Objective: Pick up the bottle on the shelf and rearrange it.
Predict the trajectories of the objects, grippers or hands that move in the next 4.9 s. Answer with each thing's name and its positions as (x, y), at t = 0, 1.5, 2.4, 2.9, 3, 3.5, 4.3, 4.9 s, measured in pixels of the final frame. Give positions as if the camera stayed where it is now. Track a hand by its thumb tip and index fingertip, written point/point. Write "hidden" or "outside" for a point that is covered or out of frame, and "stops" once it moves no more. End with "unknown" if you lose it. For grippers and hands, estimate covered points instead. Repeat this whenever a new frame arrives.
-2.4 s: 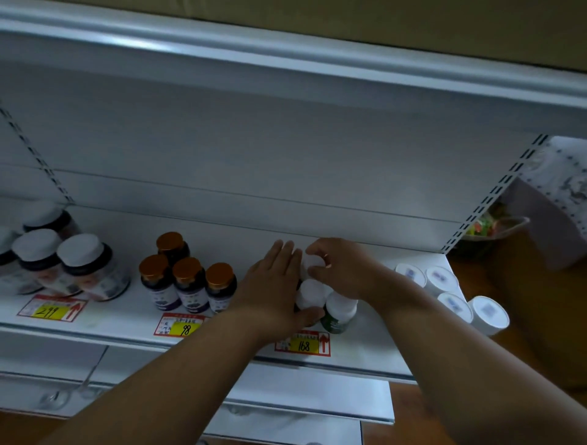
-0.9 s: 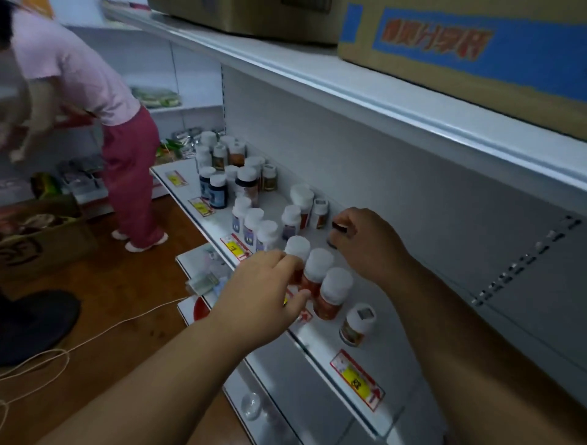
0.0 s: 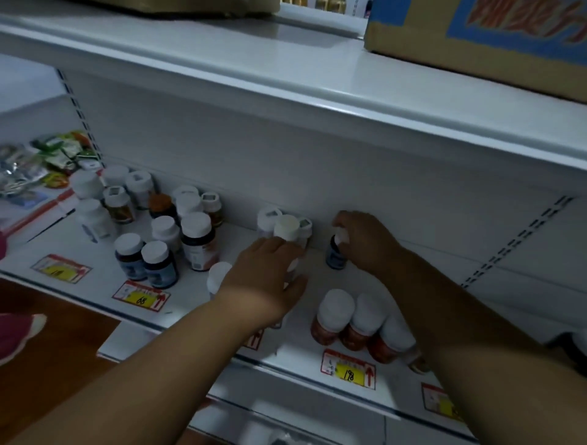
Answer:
dark bottle with blue label: (338, 250) (186, 273) (185, 263) stops
white bottle with purple label: (287, 262) (287, 262) (253, 258) hidden hidden hidden hidden hidden
white bottle with red label: (287, 229) (287, 229) (287, 229) (287, 229) (287, 229) (287, 229) (280, 240) (318, 245)
left hand: (305, 276)/(301, 253) (144, 272)/(155, 242) (219, 288)/(223, 273) (223, 286)/(234, 246) (238, 298)/(254, 238) (248, 305)/(259, 260) (259, 288)/(259, 236) (305, 268)/(308, 246)
right hand: (343, 240)/(337, 228) (165, 246)/(179, 234) (245, 250)/(264, 244) (243, 263)/(259, 251) (240, 290)/(259, 266) (235, 297)/(258, 277) (273, 233)/(284, 215) (326, 213)/(338, 211)

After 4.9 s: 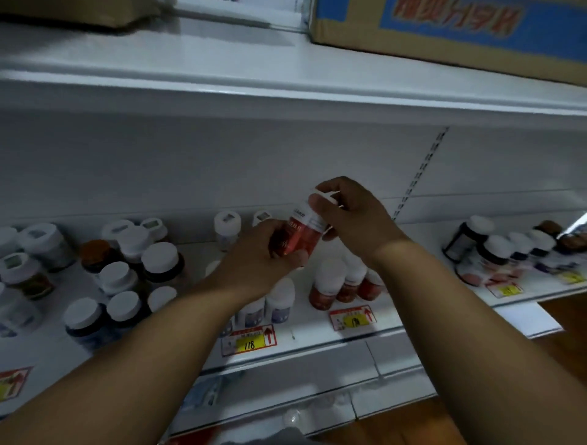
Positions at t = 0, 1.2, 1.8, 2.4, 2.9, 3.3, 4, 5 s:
white bottle with red label: (305, 228) hidden hidden (316, 252) stops
small white bottle with orange label: (262, 219) (262, 219) (262, 219) (262, 219) (261, 232) (270, 232) (457, 239) (432, 274)
left hand: (308, 250)/(300, 231) (343, 283)/(315, 231) (339, 295)/(332, 238) (346, 288)/(322, 222) (274, 261)/(254, 224) (274, 245)/(259, 212) (433, 258)/(421, 223) (418, 271)/(412, 260)
right hand: (311, 196)/(315, 191) (324, 240)/(310, 221) (350, 285)/(341, 254) (362, 271)/(333, 235) (268, 228)/(262, 217) (273, 219)/(276, 206) (452, 227)/(447, 209) (425, 280)/(412, 251)

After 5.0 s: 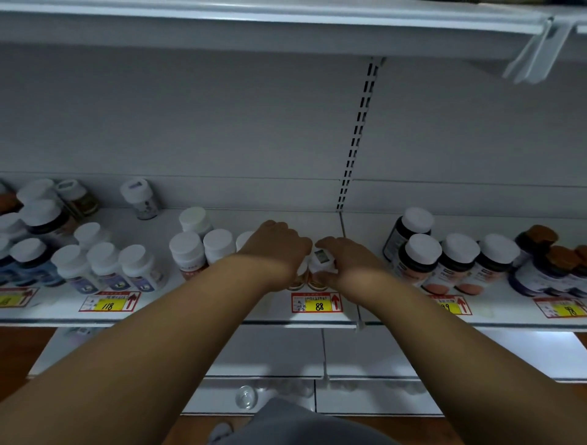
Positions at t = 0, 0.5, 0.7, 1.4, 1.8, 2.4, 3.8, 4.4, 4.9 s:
white bottle with white printed label: (140, 198) (140, 198) (140, 198) (136, 200) (135, 202) (160, 210) outside outside outside
left hand: (303, 263)/(306, 250) (280, 231)/(277, 200) (222, 217)/(224, 196) (68, 211)/(79, 198) (68, 212)/(82, 196) (150, 248)/(148, 207) outside outside outside
right hand: (314, 274)/(315, 240) (310, 238)/(303, 214) (244, 217)/(242, 195) (126, 202)/(133, 187) (122, 197)/(134, 188) (159, 170)/(161, 186) outside outside outside

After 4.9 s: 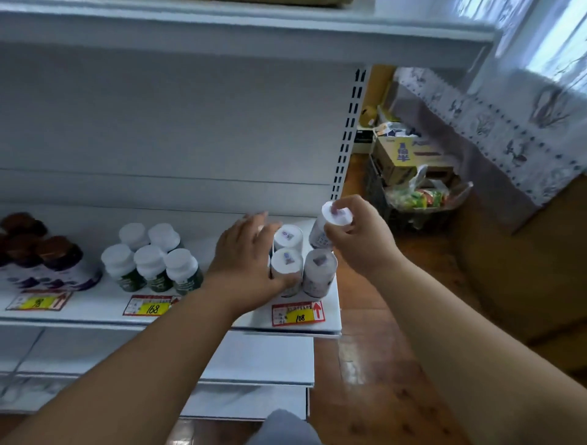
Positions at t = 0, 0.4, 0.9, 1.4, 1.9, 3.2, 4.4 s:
white bottle with white printed label: (329, 226) (315, 242) (316, 240) (282, 247) (282, 247) hidden hidden
left hand: (300, 274)/(277, 222) (304, 282)/(286, 222) (285, 248)/(261, 207) (232, 278)/(221, 253) outside outside outside
right hand: (326, 223)/(332, 210) (309, 239)/(311, 232) (323, 223)/(325, 220) (281, 230)/(279, 228) outside outside outside

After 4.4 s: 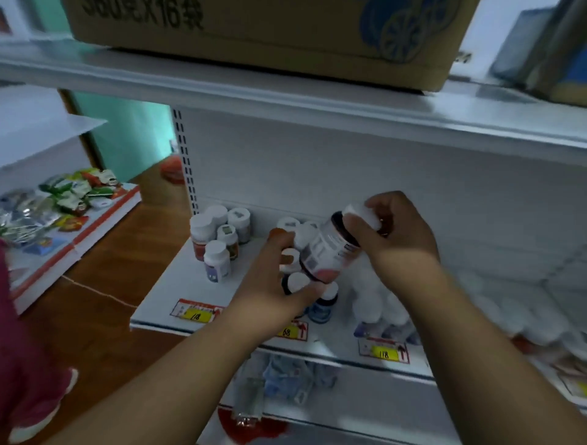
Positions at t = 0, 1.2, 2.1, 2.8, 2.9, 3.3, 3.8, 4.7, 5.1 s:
large dark bottle with pink and white label: (336, 245) outside outside outside outside outside outside stops
left hand: (326, 283)/(309, 234) outside outside outside outside outside outside (442, 419)/(397, 375) (311, 311)/(288, 283)
right hand: (349, 217)/(364, 209) outside outside outside outside outside outside (446, 375)/(428, 355) (299, 269)/(289, 262)

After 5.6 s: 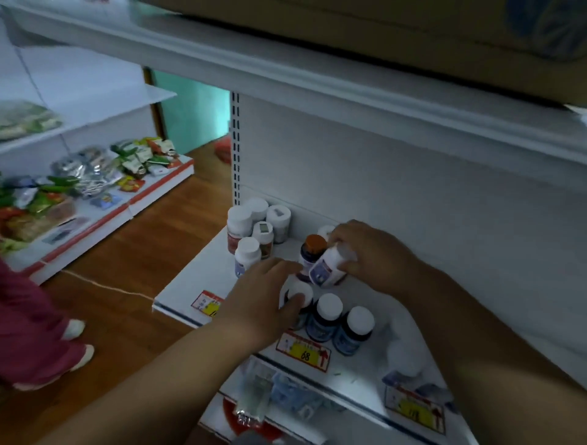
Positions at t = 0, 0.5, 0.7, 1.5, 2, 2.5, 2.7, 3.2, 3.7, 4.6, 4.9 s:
white bottle with purple label: (331, 265) (429, 301) (489, 316) (433, 332) hidden hidden hidden (437, 333) stops
white bottle with red label: (342, 261) (342, 261) (342, 261) (342, 261) (338, 260) (347, 259) (403, 287) outside outside hidden hidden
left hand: (303, 294)/(303, 264) (426, 329)/(417, 298) (461, 358)/(449, 298) (469, 372)/(434, 288) (310, 279)/(314, 258) (342, 294)/(338, 250) (391, 327)/(387, 273) outside outside (562, 382)/(513, 299) (383, 298)/(367, 262)
right hand: (340, 266)/(331, 244) (440, 291)/(442, 264) (510, 303)/(517, 288) (441, 310)/(442, 311) (336, 256)/(347, 241) (373, 217)/(376, 231) (424, 251)/(439, 247) outside outside (544, 323)/(531, 301) (389, 267)/(385, 251)

